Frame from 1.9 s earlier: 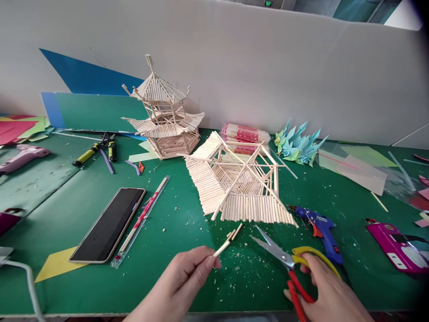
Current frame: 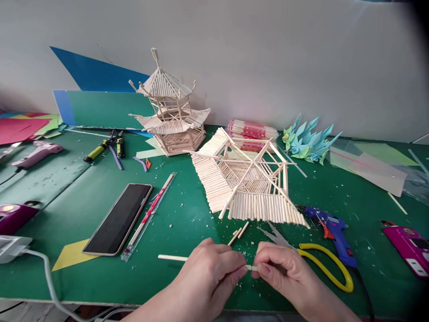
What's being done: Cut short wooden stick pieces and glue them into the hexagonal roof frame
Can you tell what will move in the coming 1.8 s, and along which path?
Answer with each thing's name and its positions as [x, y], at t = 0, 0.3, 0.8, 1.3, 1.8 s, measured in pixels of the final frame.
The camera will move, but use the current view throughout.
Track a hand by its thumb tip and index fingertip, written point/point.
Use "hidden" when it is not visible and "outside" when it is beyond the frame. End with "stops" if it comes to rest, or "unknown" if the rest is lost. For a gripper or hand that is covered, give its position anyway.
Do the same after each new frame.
long wooden stick: [201, 262] [179, 253] [183, 263] [198, 264] [186, 253]
short wooden stick piece: hidden [275, 306] [247, 245] stops
left hand: [246, 269]/[242, 290] [229, 250]/[228, 263] [223, 241]/[230, 246] [232, 244]/[235, 259] [218, 234]/[222, 237]
right hand: [256, 264]/[259, 285] [269, 284]/[267, 309] [250, 250]/[247, 255] [248, 249]/[249, 260] [245, 249]/[243, 256]

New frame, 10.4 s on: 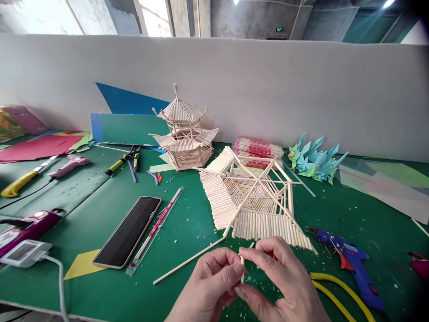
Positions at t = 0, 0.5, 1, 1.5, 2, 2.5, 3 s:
short wooden stick piece: [242, 270] [238, 231] [233, 228] stops
left hand: [247, 262]/[242, 274] [225, 239]/[226, 248] [226, 234]/[229, 235] [225, 234]/[230, 234] [230, 244]/[232, 233] [234, 245]/[235, 237] [235, 244]/[235, 234]
right hand: [241, 286]/[240, 254] [238, 237]/[241, 221] [233, 233]/[235, 216] [235, 235]/[241, 212] [248, 234]/[237, 220] [248, 232]/[234, 222] [250, 230]/[235, 219]

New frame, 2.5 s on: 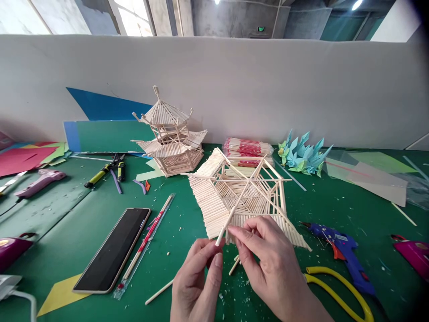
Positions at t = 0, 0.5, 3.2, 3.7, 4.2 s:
left hand: [227, 256]/[228, 246] [228, 254]/[228, 243] [205, 281]/[214, 282] [209, 274]/[214, 273] [214, 276]/[219, 278]

